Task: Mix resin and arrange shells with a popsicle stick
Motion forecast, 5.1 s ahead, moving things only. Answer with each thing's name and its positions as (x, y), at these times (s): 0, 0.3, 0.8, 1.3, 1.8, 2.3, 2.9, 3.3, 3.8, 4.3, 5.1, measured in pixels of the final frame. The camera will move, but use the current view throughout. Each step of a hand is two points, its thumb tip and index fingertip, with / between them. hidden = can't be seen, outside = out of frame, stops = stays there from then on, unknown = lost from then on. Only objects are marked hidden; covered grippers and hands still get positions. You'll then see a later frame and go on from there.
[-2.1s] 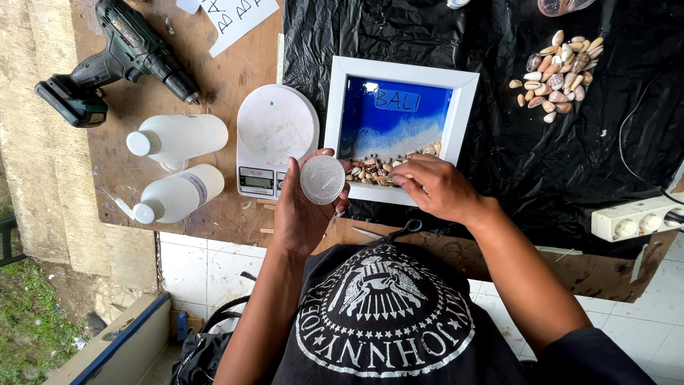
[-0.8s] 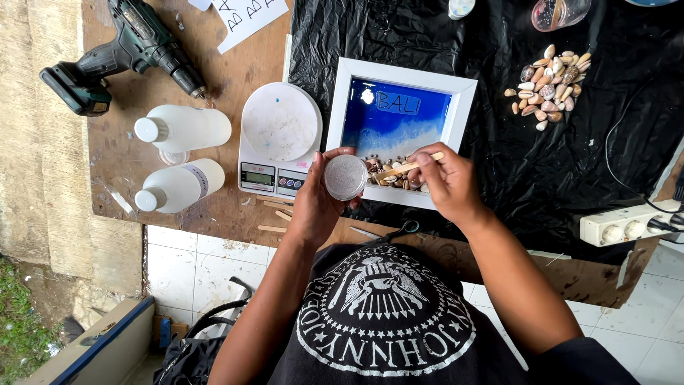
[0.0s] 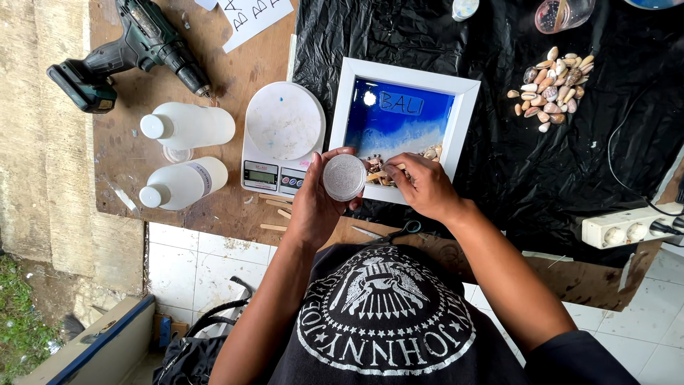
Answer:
small clear plastic cup: (344, 178) (337, 177) (316, 174) (318, 173) (323, 173) (353, 183) (330, 172) (326, 172) (320, 175) stops
wooden popsicle stick: (385, 172) (380, 170) (360, 167) (361, 166) (404, 156) (384, 182) (392, 154) (365, 163) (361, 166) (360, 167) (358, 175)
left hand: (314, 156)/(350, 153) (306, 155)/(344, 150) (283, 153)/(323, 145) (283, 153)/(323, 145) (292, 153)/(329, 147) (323, 159)/(358, 157) (301, 150)/(336, 147) (294, 148)/(333, 144) (289, 154)/(328, 148) stops
right hand: (389, 164)/(385, 169) (387, 162)/(383, 167) (364, 161)/(358, 162) (366, 159)/(361, 161) (419, 149)/(407, 152) (383, 178)/(375, 180) (404, 143)/(393, 149) (359, 160)/(357, 163) (361, 157)/(359, 163) (361, 161)/(358, 164) (359, 168)/(354, 169)

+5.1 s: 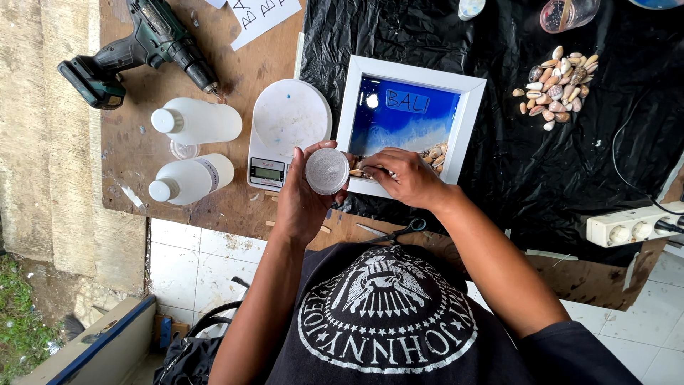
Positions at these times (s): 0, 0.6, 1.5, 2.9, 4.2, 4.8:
small clear plastic cup: (327, 171) (326, 171) (334, 171) (370, 179) (362, 174) (356, 176)
wooden popsicle stick: (364, 172) (367, 165) (439, 157) (427, 176) (407, 157) (405, 158)
left hand: (296, 150)/(334, 143) (295, 149)/(333, 142) (305, 148)/(343, 143) (344, 152)/(379, 154) (335, 147)/(371, 146) (329, 151)/(364, 149)
right hand: (366, 165)/(360, 166) (371, 161)/(365, 162) (453, 149)/(442, 153) (437, 174)/(424, 174) (412, 149)/(406, 153) (412, 151)/(408, 155)

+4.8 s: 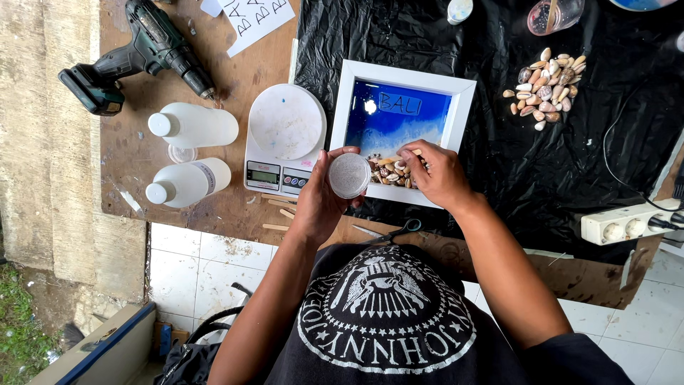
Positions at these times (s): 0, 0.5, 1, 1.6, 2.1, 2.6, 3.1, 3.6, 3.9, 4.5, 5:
small clear plastic cup: (349, 175) (346, 176) (343, 177) (342, 176) (343, 177) (342, 178) (342, 177) (342, 177) (342, 177) (371, 177) (376, 172)
wooden popsicle stick: (398, 158) (389, 156) (395, 153) (395, 153) (396, 157) (406, 159) (401, 162) (401, 163) (405, 161) (410, 174) (436, 159)
left hand: (322, 152)/(357, 149) (319, 153)/(352, 150) (315, 154)/(349, 151) (313, 154)/(347, 151) (314, 155)/(348, 151) (312, 155)/(346, 151) (312, 154)/(348, 151) (313, 154)/(348, 151) (314, 154)/(348, 150) (345, 151)/(377, 151) (350, 144)/(385, 147)
right hand: (404, 151)/(401, 155) (394, 151)/(390, 155) (407, 146)/(400, 148) (407, 146)/(400, 148) (408, 149)/(401, 153) (411, 153)/(404, 157) (406, 155)/(401, 158) (405, 156)/(401, 161) (410, 153)/(404, 158) (415, 172)/(407, 176) (453, 142)/(439, 153)

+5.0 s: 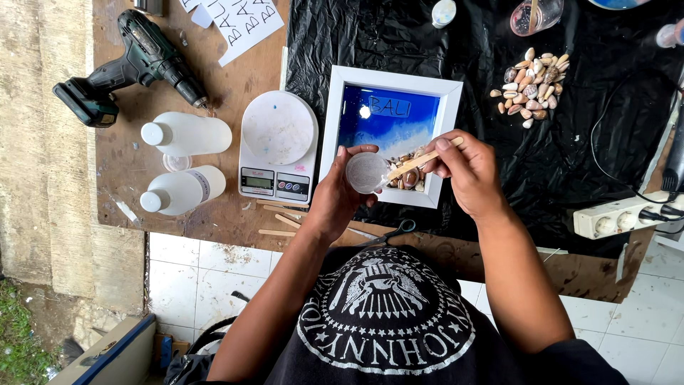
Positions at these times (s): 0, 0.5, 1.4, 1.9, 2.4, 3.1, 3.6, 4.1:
small clear plastic cup: (367, 173) (367, 171) (360, 174) (356, 173) (354, 174) (350, 175) stops
wooden popsicle stick: (424, 158) (442, 168) (427, 178) (423, 179) (422, 179) (424, 176) stops
left hand: (340, 147)/(375, 149) (340, 146)/(375, 146) (333, 149)/(368, 147) (330, 148)/(364, 146) (326, 150)/(360, 148) (321, 151)/(356, 149) stops
right hand: (440, 142)/(427, 152) (443, 160)/(441, 168) (425, 179)/(429, 186) (426, 179)/(429, 185) (424, 177)/(428, 183) (421, 175)/(425, 180) (422, 172)/(421, 176) (420, 172)/(413, 175)

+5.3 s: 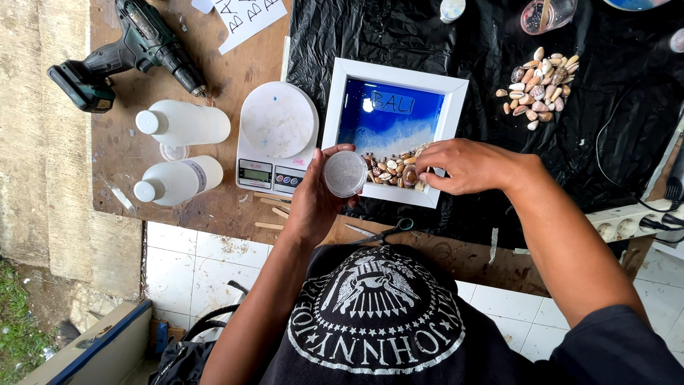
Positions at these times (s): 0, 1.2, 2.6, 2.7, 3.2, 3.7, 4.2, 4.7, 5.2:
small clear plastic cup: (345, 173) (371, 173) (373, 172) (371, 171) (363, 173) (360, 173) stops
wooden popsicle stick: (427, 171) (428, 170) (418, 169) (417, 168) (417, 167) (420, 166) (424, 162) (416, 162) (416, 166)
left hand: (316, 152)/(351, 149) (345, 148)/(378, 148) (346, 145)/(381, 146) (345, 146)/(378, 146) (336, 148)/(370, 147) (333, 150)/(366, 148) stops
right hand: (427, 174)/(424, 181) (437, 168)/(424, 169) (420, 161)/(419, 165) (418, 163)/(418, 166) (420, 164)/(418, 167) (422, 162)/(416, 166) (420, 159)/(417, 165) (414, 159)/(414, 162) (414, 161)/(413, 165)

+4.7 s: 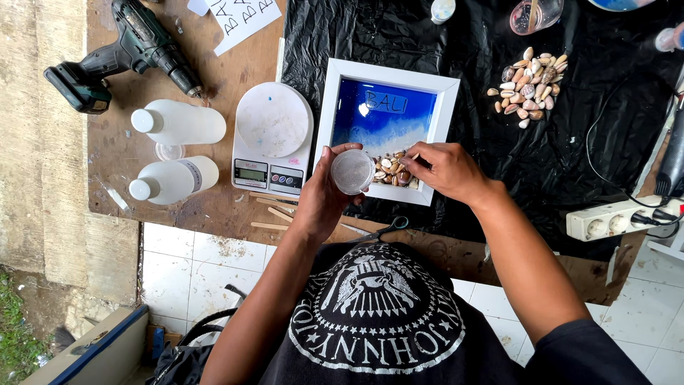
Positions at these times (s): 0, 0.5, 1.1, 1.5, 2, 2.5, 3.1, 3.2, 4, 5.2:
small clear plastic cup: (352, 171) (351, 173) (348, 173) (348, 174) (347, 168) (342, 165) (340, 164) (340, 163) (318, 159) (303, 154)
wooden popsicle stick: (409, 159) (410, 164) (411, 156) (415, 162) (417, 165) (417, 167) (414, 167) (415, 167) (411, 157) (377, 163)
left hand: (325, 148)/(359, 146) (323, 149)/(357, 147) (320, 150)/(354, 147) (320, 150)/(354, 147) (320, 144)/(352, 143) (317, 141)/(349, 141) (315, 141)/(347, 140) (315, 141)/(347, 139) (290, 136)/(326, 133) (277, 124)/(317, 129)
right hand: (407, 157)/(407, 160) (407, 159)/(406, 162) (405, 152)/(403, 159) (413, 157)/(410, 162) (415, 163)/(413, 165) (410, 165)/(408, 169) (410, 164)/(409, 167) (408, 168)/(407, 171) (407, 156)/(404, 161) (381, 160)/(377, 156)

